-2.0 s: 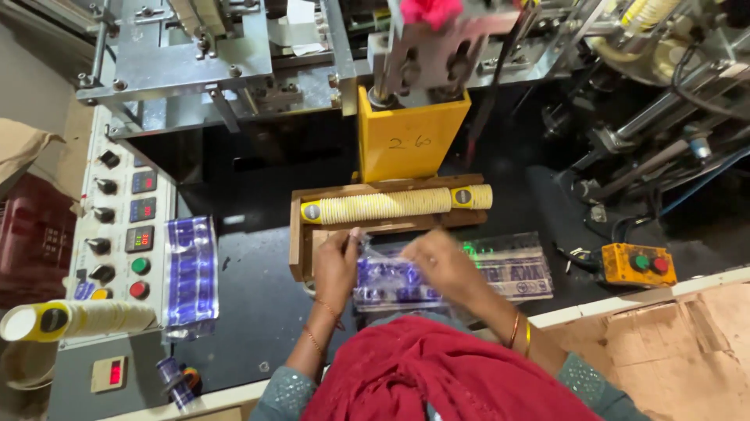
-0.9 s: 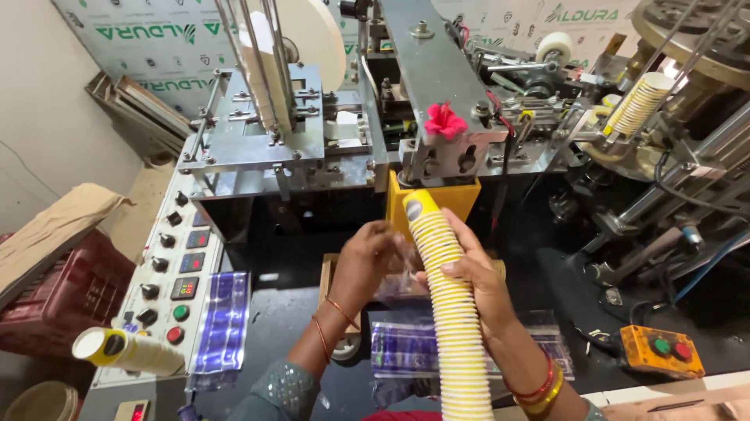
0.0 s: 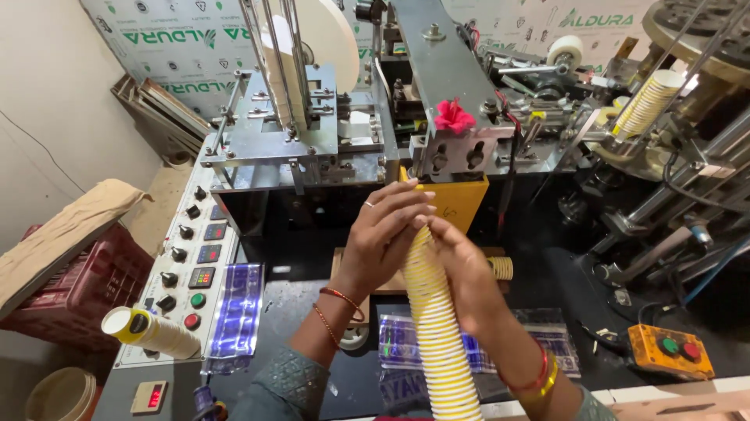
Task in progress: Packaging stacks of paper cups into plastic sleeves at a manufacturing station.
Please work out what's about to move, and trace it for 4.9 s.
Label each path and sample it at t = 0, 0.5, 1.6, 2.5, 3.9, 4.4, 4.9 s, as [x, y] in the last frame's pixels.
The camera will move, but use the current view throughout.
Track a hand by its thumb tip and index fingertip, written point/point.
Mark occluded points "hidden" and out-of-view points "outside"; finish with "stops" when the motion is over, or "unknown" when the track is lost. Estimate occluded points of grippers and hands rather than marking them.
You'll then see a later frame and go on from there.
long stack of yellow paper cups: [436, 322] [441, 333] [443, 347] [442, 316] [417, 341] [420, 330] [420, 319]
clear plastic sleeve with purple print: [412, 222] [417, 227] [442, 344] [447, 317] [422, 331] [425, 321] [427, 313]
left hand: [424, 220]/[428, 211] [426, 255]/[430, 242] outside [437, 310]/[428, 273] [408, 277]/[407, 274] [410, 281]/[418, 273] [408, 278]/[410, 265]
right hand: [427, 249]/[421, 219] [436, 236]/[426, 230] outside/[495, 416] [462, 307]/[469, 313] [463, 303]/[461, 310] [475, 284]/[470, 288] [460, 291]/[455, 295]

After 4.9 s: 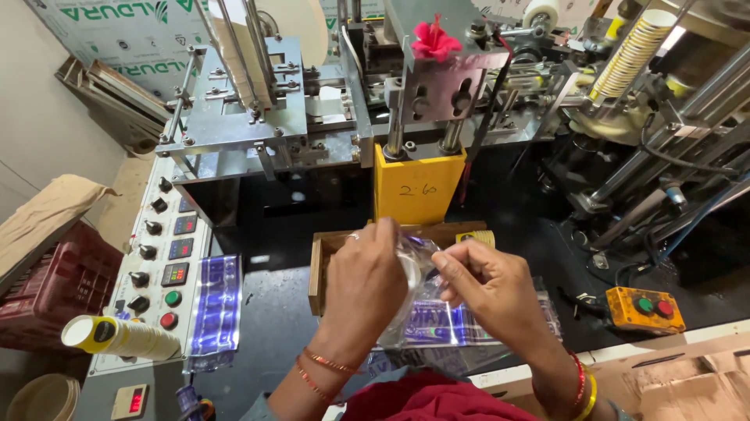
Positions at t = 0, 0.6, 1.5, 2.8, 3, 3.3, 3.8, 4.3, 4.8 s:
long stack of yellow paper cups: [404, 292] [401, 295] [412, 302] [408, 318] [411, 318] [411, 317] [408, 325] [367, 306] outside
clear plastic sleeve with purple print: [410, 287] [403, 289] [415, 306] [410, 316] [412, 317] [412, 316] [408, 329] [367, 306] outside
short stack of yellow paper cups: [476, 240] [476, 240] [476, 240] [476, 240] [476, 240] [476, 240] [476, 240] [470, 256] [326, 244]
left hand: [390, 252]/[391, 238] [385, 264]/[381, 237] [394, 307]/[407, 284] [408, 300]/[421, 309] [407, 300]/[416, 307] [403, 297]/[412, 305] [372, 277]/[374, 276] [370, 356]/[348, 328] outside
right hand: [442, 262]/[437, 266] [421, 271]/[419, 274] [448, 350]/[429, 331] [424, 322]/[429, 316] [422, 312]/[433, 320] [419, 316]/[432, 326] [436, 317]/[448, 337] [491, 248]/[496, 239] [454, 262]/[462, 238]

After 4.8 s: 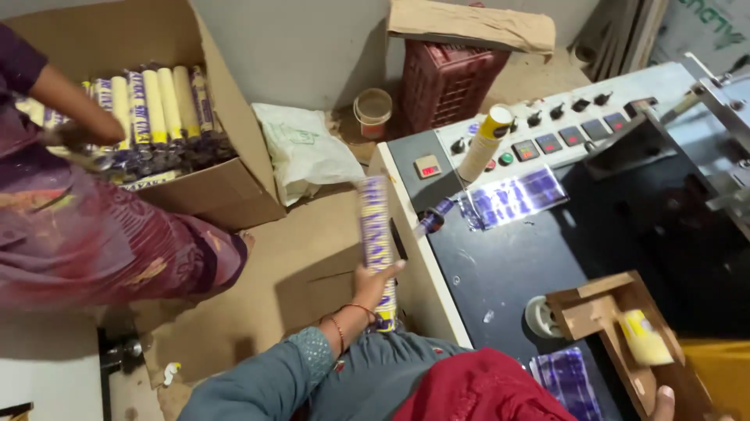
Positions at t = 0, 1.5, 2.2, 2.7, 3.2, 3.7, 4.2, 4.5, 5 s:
clear plastic sleeve with purple print: hidden [586, 384] [658, 347] outside outside [670, 325] [668, 335] [673, 334] [639, 309]
left hand: [402, 265]/[387, 264] [520, 294]/[516, 281] [617, 338]/[638, 319] [582, 305]/[588, 309] [579, 279]/[565, 283] [604, 306]/[582, 300] [601, 317]/[575, 304] [608, 315]/[603, 308] [616, 274]/[631, 275]
right hand: [661, 383]/[706, 388] [532, 341]/[546, 345] [655, 352]/[666, 341] outside outside [684, 350]/[717, 343] [659, 323]/[669, 310] [649, 314]/[669, 302] [660, 337]/[664, 329]

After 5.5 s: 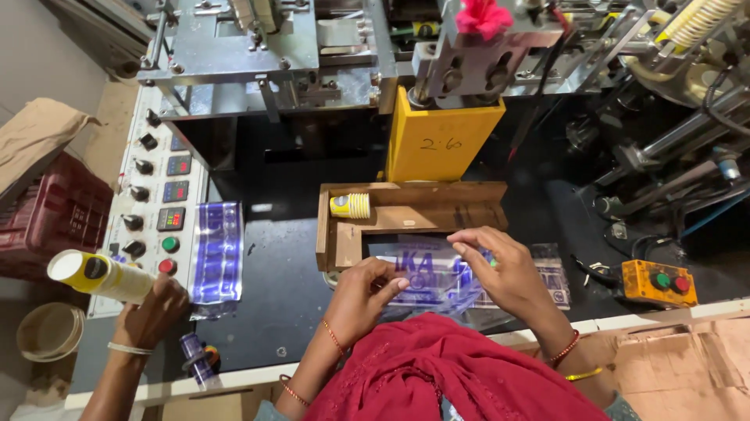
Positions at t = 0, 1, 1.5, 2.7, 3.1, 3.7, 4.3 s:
clear plastic sleeve with purple print: [431, 276] [416, 285] [393, 284] hidden hidden [375, 296] [375, 296]
long stack of yellow paper cups: [701, 23] hidden hidden outside outside [747, 3] [411, 195]
left hand: [407, 280]/[393, 282] [407, 282]/[407, 265] [364, 246]/[364, 251] unknown
right hand: [460, 250]/[456, 240] [425, 273]/[426, 275] [411, 304]/[419, 304] outside outside [677, 87]/[701, 62] [419, 231]/[409, 226]

